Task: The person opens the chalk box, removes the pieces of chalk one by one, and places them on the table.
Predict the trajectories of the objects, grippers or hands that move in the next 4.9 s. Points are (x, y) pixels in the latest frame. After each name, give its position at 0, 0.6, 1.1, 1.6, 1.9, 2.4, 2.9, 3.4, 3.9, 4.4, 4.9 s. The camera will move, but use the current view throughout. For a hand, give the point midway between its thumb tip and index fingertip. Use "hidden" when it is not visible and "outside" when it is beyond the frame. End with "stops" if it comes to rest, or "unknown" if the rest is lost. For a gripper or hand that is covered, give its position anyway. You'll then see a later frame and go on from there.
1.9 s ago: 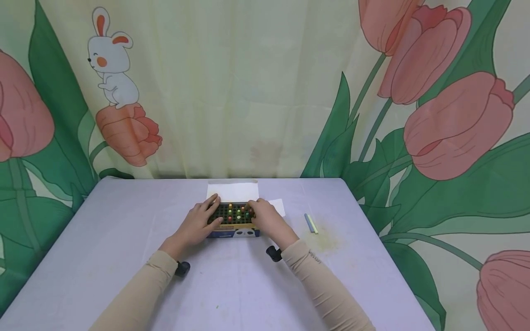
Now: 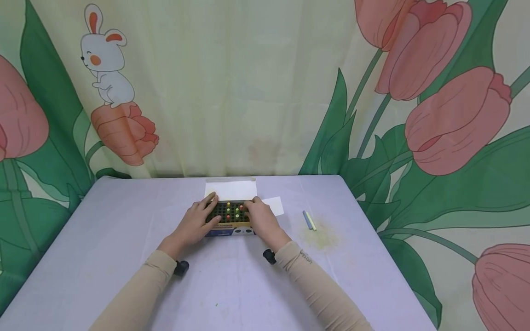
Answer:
green chalk stick: (246, 213) (246, 213) (246, 212) (246, 212) (246, 211) (246, 211) (246, 210) (247, 210) (248, 208) (250, 210) (259, 204)
right hand: (247, 214) (246, 213) (246, 211) (246, 210) (245, 209) (246, 207) (247, 204) (248, 201) (252, 200) (253, 197) (264, 191)

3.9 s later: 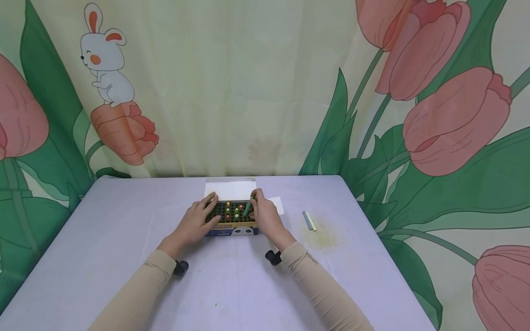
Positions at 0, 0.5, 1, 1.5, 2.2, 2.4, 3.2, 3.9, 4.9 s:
green chalk stick: (248, 209) (250, 211) (259, 205) (271, 198) (281, 201) (282, 202) (299, 213) (302, 215) (302, 217)
right hand: (252, 200) (253, 197) (264, 191) (276, 191) (285, 192) (287, 194) (302, 206) (305, 214) (306, 217)

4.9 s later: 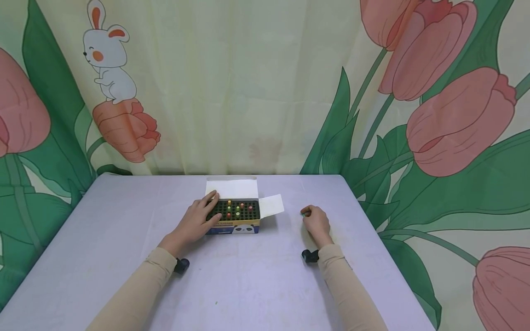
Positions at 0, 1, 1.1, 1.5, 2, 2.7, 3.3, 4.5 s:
right hand: (307, 217) (302, 206) (300, 203) (287, 190) (261, 192) (245, 207) stops

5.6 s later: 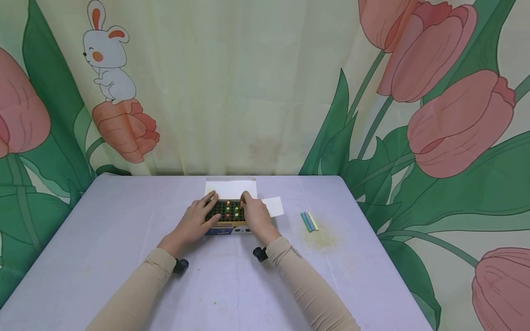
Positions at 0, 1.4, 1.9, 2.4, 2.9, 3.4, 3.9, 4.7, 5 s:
orange chalk stick: (242, 203) (244, 202) (243, 202) (246, 201) (258, 199) (273, 197) (294, 201) (316, 212) (317, 214)
right hand: (242, 204) (247, 197) (249, 194) (256, 190) (267, 187) (281, 185) (300, 188) (316, 211) (319, 214)

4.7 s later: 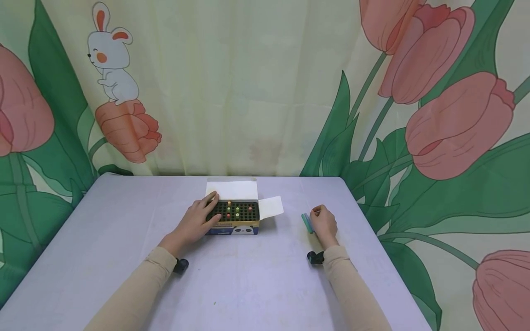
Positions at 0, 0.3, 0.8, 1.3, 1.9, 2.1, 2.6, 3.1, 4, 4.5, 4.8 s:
orange chalk stick: (316, 213) (318, 215) (321, 216) (322, 217) (323, 221) (323, 222) stops
right hand: (317, 212) (319, 215) (325, 217) (324, 217) (313, 199) (302, 193) (273, 190) (252, 202) (251, 211) stops

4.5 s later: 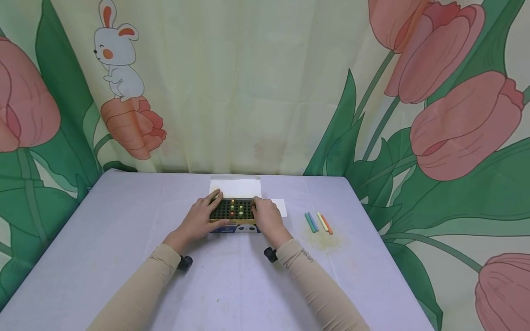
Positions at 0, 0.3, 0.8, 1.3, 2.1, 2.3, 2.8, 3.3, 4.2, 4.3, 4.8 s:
red chalk stick: (253, 206) (254, 206) (254, 205) (253, 204) (254, 203) (254, 202) (255, 201) (256, 202) (266, 202) (267, 201) (276, 200)
right hand: (254, 209) (253, 209) (254, 207) (253, 205) (255, 202) (255, 201) (258, 198) (260, 193) (271, 187) (272, 187) (281, 187)

